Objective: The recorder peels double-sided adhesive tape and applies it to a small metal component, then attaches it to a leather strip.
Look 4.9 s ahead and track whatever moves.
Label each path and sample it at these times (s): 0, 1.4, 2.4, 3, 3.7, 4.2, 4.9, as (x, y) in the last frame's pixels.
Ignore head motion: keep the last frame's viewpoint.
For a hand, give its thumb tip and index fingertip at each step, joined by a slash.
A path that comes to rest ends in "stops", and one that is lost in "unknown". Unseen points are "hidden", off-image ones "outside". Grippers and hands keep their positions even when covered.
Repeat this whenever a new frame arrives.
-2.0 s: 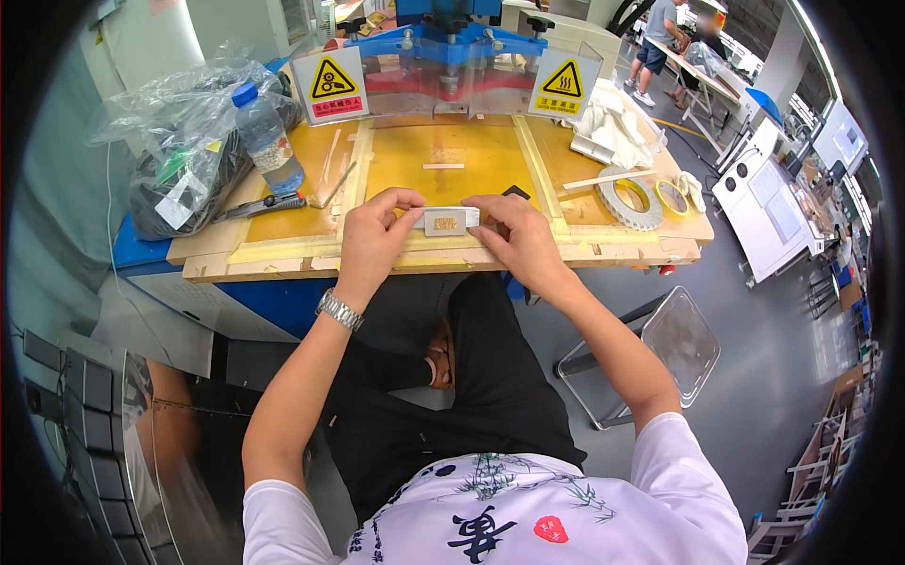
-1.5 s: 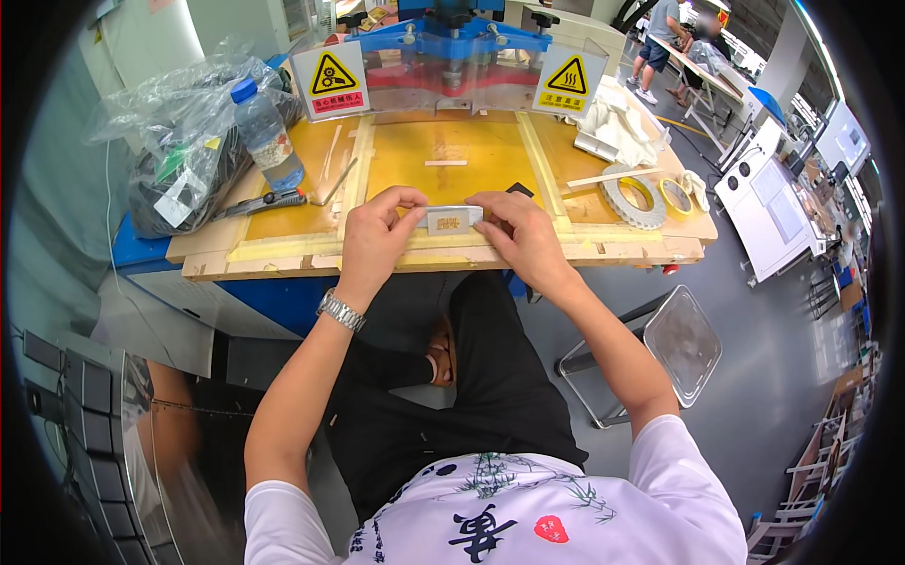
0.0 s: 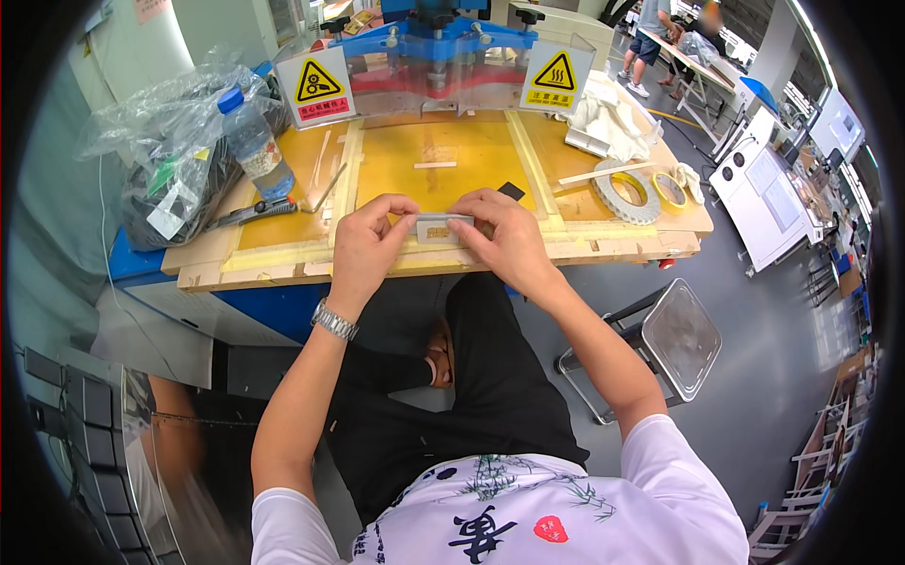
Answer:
small silver metal component: (441, 229) (442, 255) stops
yellow tape roll: (669, 191) (669, 191) (707, 182) (534, 375) (493, 410) (501, 425) (535, 410)
left hand: (411, 222)/(411, 214) (408, 254)/(408, 240) (403, 274)/(413, 269) (503, 378)/(502, 359) (481, 402)/(474, 395) (486, 410)/(485, 403) (499, 380)/(495, 373)
right hand: (455, 226)/(455, 213) (471, 246)/(471, 240) (689, 205)/(697, 199) (533, 420)/(538, 406) (488, 420)/(481, 376) (492, 420)/(490, 383) (514, 415)/(506, 392)

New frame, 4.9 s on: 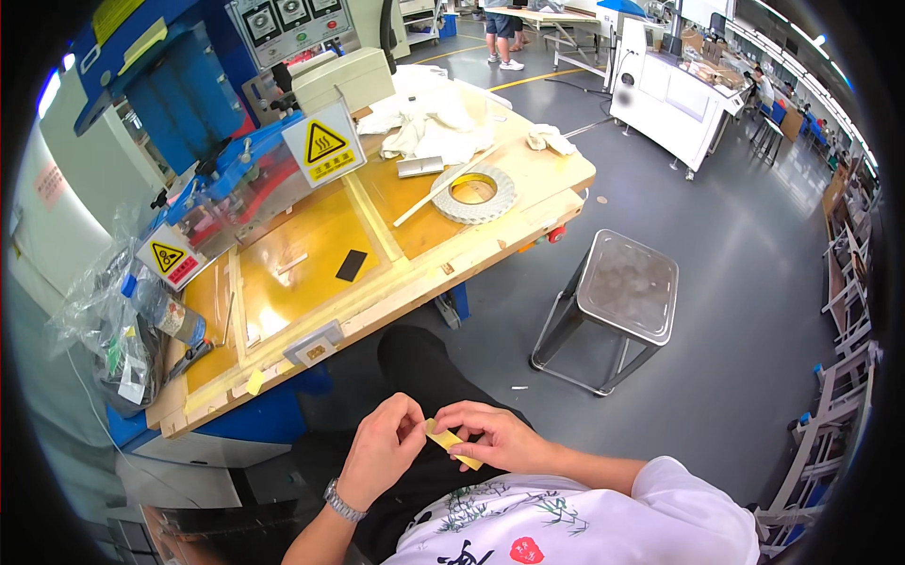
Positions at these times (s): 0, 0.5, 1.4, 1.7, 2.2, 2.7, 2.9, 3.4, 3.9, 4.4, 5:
yellow tape roll: (455, 445) (473, 430) (436, 452) (434, 449) (420, 439) (409, 421) (398, 424) (399, 432) (398, 436) (410, 423) (425, 243)
black and orange utility knife: (188, 359) (188, 359) (200, 375) (197, 388) (202, 346) stops
small metal snips: hidden hidden (174, 374) (174, 374) (173, 364) (196, 421) (330, 444) (376, 428) (382, 429) (390, 419) (233, 338)
left hand: (422, 426)/(414, 422) (451, 400)/(441, 397) (203, 367)/(197, 365) (194, 378)/(190, 376) (171, 371)/(174, 367) (199, 430)/(207, 430) (327, 440)/(345, 439) (385, 436)/(382, 420) (391, 435)/(389, 424) (390, 433)/(391, 416) (240, 347)/(227, 336)
right hand: (453, 451)/(435, 433) (477, 430)/(457, 411) (448, 445)/(430, 428) (445, 442)/(426, 425) (437, 433)/(416, 413) (423, 418)/(400, 393) (413, 419)/(388, 394) (412, 431)/(383, 403) (408, 435)/(378, 409) (420, 427)/(389, 392) (437, 252)/(394, 232)

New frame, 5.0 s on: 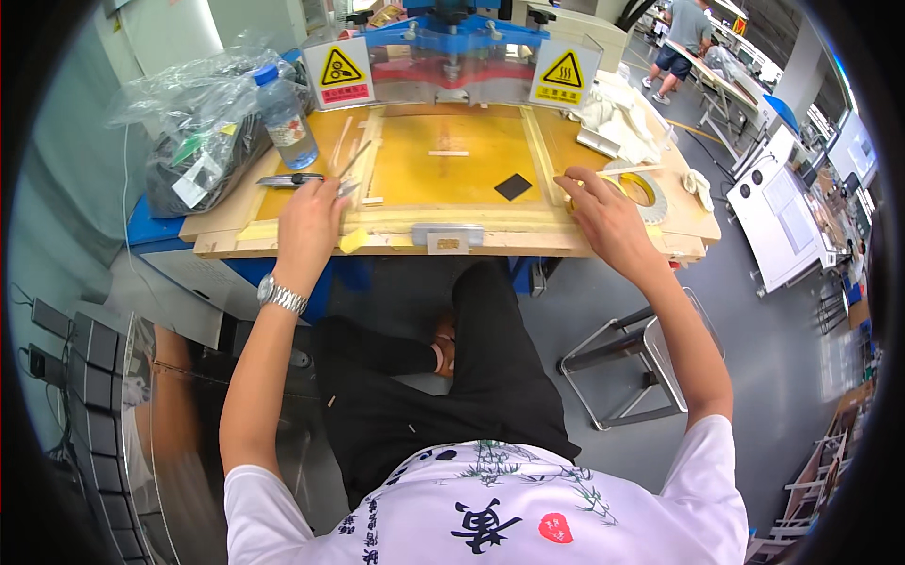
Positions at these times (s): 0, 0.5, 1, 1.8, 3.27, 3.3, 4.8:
small piece of yellow tape: (561, 185) (481, 276) (462, 298) (445, 246) stops
left hand: (343, 201)/(334, 184) (435, 285)/(436, 268) (446, 303)/(443, 300) (434, 254)/(423, 257) (429, 247)/(417, 252) (428, 248)/(416, 252) (436, 240)/(426, 224)
right hand: (582, 219)/(562, 181) (482, 297)/(488, 270) (462, 309)/(466, 282) (465, 250)/(474, 244) (460, 248)/(472, 241) (460, 248)/(472, 241) (460, 243)/(467, 232)

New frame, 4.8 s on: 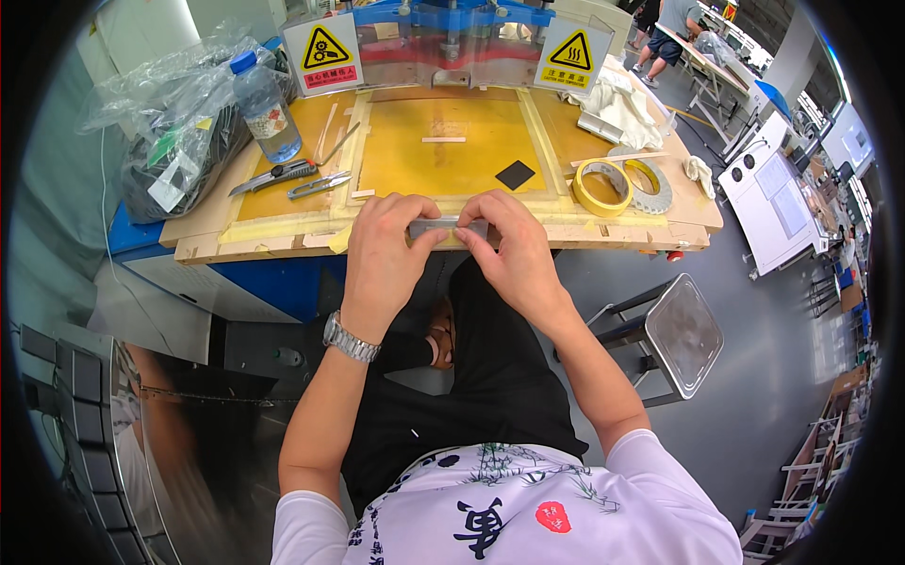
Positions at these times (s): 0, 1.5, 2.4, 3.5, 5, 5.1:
yellow tape roll: (602, 186) (602, 186) (574, 243) (495, 388) (521, 363) (522, 361)
small metal snips: (320, 185) (320, 185) (320, 185) (320, 185) (311, 165) (324, 181)
left hand: (437, 234)/(426, 217) (433, 231)/(428, 213) (519, 270)/(517, 230) (474, 376)/(472, 370) (305, 168)/(307, 162) (320, 193)/(330, 187)
right hand: (463, 237)/(471, 225) (466, 241)/(474, 221) (569, 293)/(580, 275) (496, 393)/(497, 340) (528, 359)/(522, 321) (531, 358)/(526, 320)

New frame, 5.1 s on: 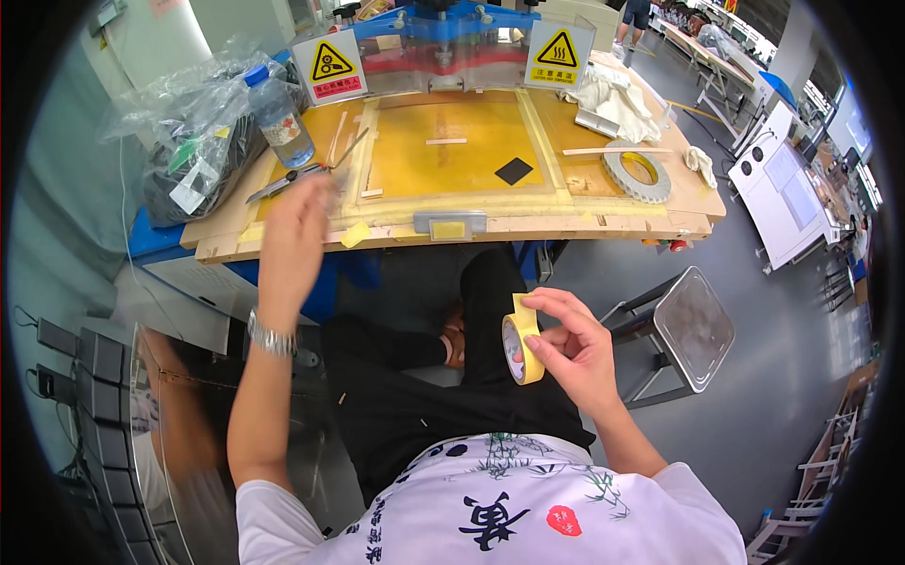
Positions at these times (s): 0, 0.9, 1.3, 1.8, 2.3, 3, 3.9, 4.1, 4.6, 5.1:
small silver metal component: (450, 226) (450, 226) (450, 226) (450, 226) (450, 226) (442, 227) (508, 317) (522, 350) (523, 358) (521, 357)
yellow tape roll: (520, 346) (499, 348) (499, 350) (503, 347) (592, 182) stops
small metal snips: (331, 184) (462, 332) (477, 337) (484, 333) (348, 172) (334, 180) stops
small piece of yellow tape: (448, 230) (448, 230) (448, 230) (448, 230) (448, 230) (448, 230) (501, 317) (515, 351) (517, 361) (515, 363)
small piece of yellow tape: hidden hidden hidden hidden (566, 153) (476, 190) (530, 274) (540, 316) (533, 331) (526, 333)
left hand: (327, 195)/(337, 189) (462, 347)/(460, 331) (477, 351)/(481, 330) (482, 344)/(488, 328) (346, 181)/(337, 168) (410, 221)/(409, 211) (464, 299)/(465, 303) (483, 336)/(485, 341) (488, 348)/(490, 353) (489, 350)/(491, 355)
right hand: (531, 344)/(524, 307) (506, 350)/(494, 310) (504, 353)/(491, 313) (509, 351)/(496, 307) (586, 182)/(570, 148) (481, 224)/(474, 185) (534, 303)/(528, 269) (542, 341)/(537, 312) (535, 350)/(528, 333) (524, 360)/(523, 334)

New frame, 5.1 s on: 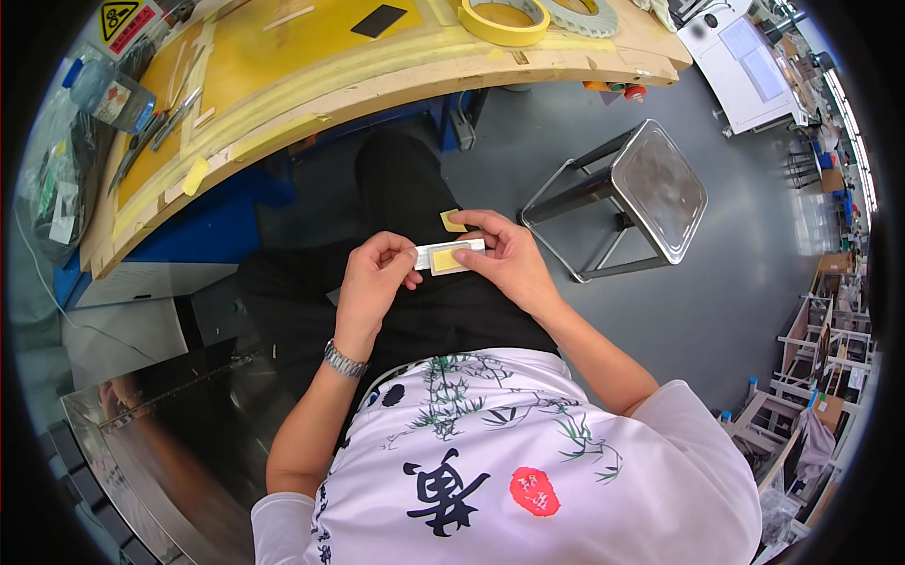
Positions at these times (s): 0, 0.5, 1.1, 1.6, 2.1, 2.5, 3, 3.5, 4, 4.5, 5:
small piece of yellow tape: (452, 220) (454, 218) (455, 221) (449, 222) (416, 237) (442, 254) stops
left hand: (412, 250)/(416, 254) (404, 238)/(409, 245) (445, 212)/(441, 212) (444, 215)/(439, 216) (402, 238)/(402, 232) (426, 254)/(424, 254) stops

